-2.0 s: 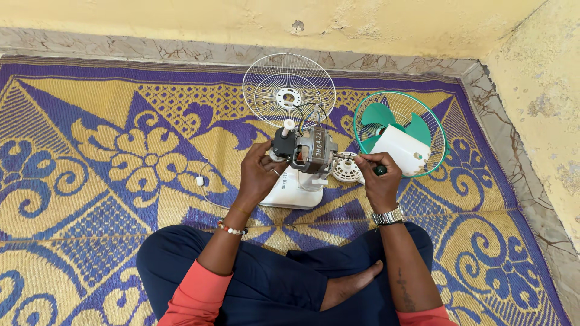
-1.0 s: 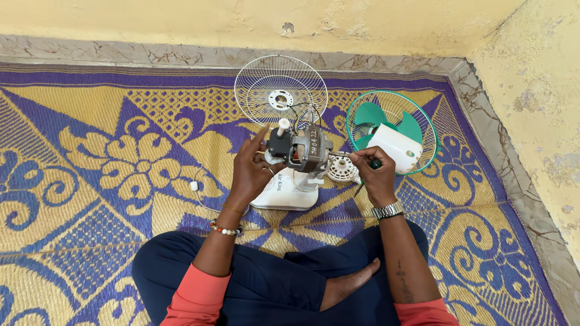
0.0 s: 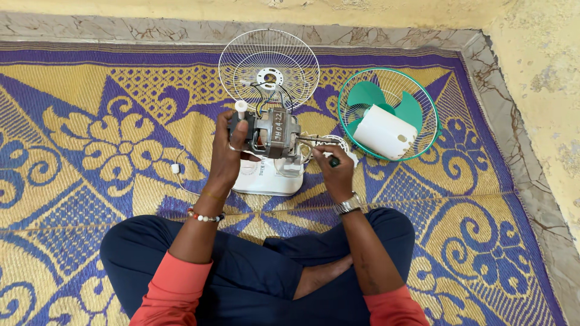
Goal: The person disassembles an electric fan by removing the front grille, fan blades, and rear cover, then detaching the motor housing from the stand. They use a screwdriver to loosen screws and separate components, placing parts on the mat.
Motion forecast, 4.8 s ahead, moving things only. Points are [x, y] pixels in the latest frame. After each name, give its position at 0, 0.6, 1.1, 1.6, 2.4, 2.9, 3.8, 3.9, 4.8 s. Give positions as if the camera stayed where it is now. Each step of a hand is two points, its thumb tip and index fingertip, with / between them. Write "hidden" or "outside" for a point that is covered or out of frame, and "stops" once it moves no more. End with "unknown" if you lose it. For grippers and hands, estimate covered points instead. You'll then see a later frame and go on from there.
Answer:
grey metal fan motor: [272, 133] [272, 133] [271, 132] [273, 134] [273, 133] [279, 130] [284, 131] [283, 132] [282, 137]
green-handled screwdriver: [333, 161] [322, 142] [315, 129] [315, 133] [336, 146] [344, 167] [344, 176] stops
left hand: [242, 124]/[243, 116] [247, 122]/[249, 125] [248, 121]/[251, 124] [249, 117]/[249, 122] [252, 110]/[254, 118] [277, 97]/[277, 94] [291, 102]/[291, 103] [295, 103]/[292, 104] [306, 114]/[306, 122]
right hand: [316, 152]/[317, 150] [285, 131]/[286, 128] [299, 129]/[299, 124] [298, 139]/[298, 132] [317, 140]/[318, 143] [329, 159]/[329, 163] [329, 166]/[326, 167] [329, 166]/[325, 168] [322, 168]/[323, 167]

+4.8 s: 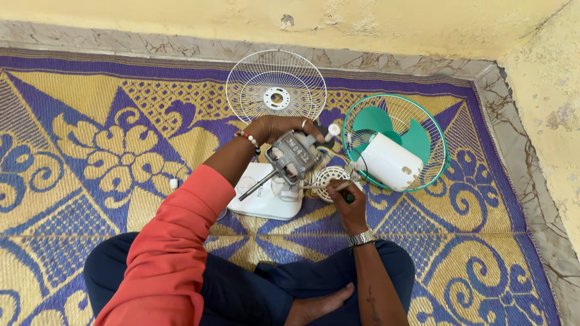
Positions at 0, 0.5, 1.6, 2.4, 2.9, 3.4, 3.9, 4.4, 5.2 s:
grey metal fan motor: [295, 155] [302, 153] [303, 150] [307, 148] [307, 148] [307, 148] [307, 148] [308, 152] [306, 154]
green-handled screwdriver: [348, 197] [348, 198] [355, 195] [372, 192] [382, 190] [351, 247] [263, 211] [314, 201] [316, 206]
round white perforated motor plate: [332, 181] [332, 181] [332, 181] [332, 181] [357, 183] [270, 150] [198, 145] [247, 132] [271, 136]
left hand: [318, 135]/[317, 142] [333, 127]/[340, 133] [259, 138]/[289, 140] [269, 176]/[272, 167] [265, 186]/[270, 187] [273, 234]/[252, 125] [230, 220]/[239, 137] [264, 186]/[272, 118] [276, 190]/[280, 125]
right hand: [330, 188]/[331, 187] [328, 191]/[332, 182] [340, 184]/[341, 182] [349, 185]/[355, 178] [367, 181]/[375, 172] [322, 217]/[331, 211] [231, 201]/[240, 188] [307, 178]/[319, 155] [309, 184]/[314, 160]

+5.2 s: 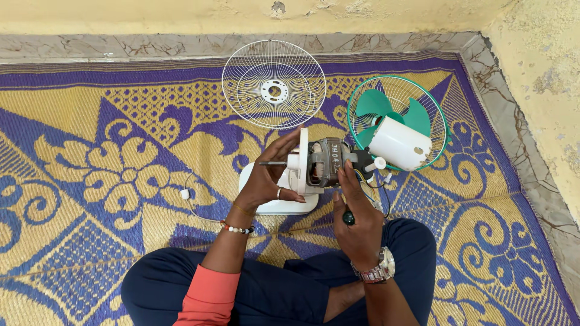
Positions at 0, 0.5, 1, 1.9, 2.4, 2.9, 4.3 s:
grey metal fan motor: [330, 162] [330, 163] [330, 163] [333, 161] [332, 162] [335, 160] [361, 155]
green-handled screwdriver: [348, 217] [347, 218] [347, 219] [350, 218] [350, 219] [351, 218] [390, 201]
round white perforated motor plate: [301, 162] [303, 163] [305, 161] [308, 161] [309, 161] [314, 159] [328, 159]
left hand: [303, 203]/[296, 131] [302, 206]/[299, 132] [302, 203]/[298, 132] [306, 204]/[299, 133] [305, 204]/[299, 132] [308, 205]/[301, 133] [346, 205]/[319, 139]
right hand: [337, 194]/[341, 171] [336, 197]/[340, 172] [336, 195]/[340, 172] [338, 197]/[342, 172] [338, 196]/[341, 172] [341, 195]/[344, 171] [378, 182]/[378, 166]

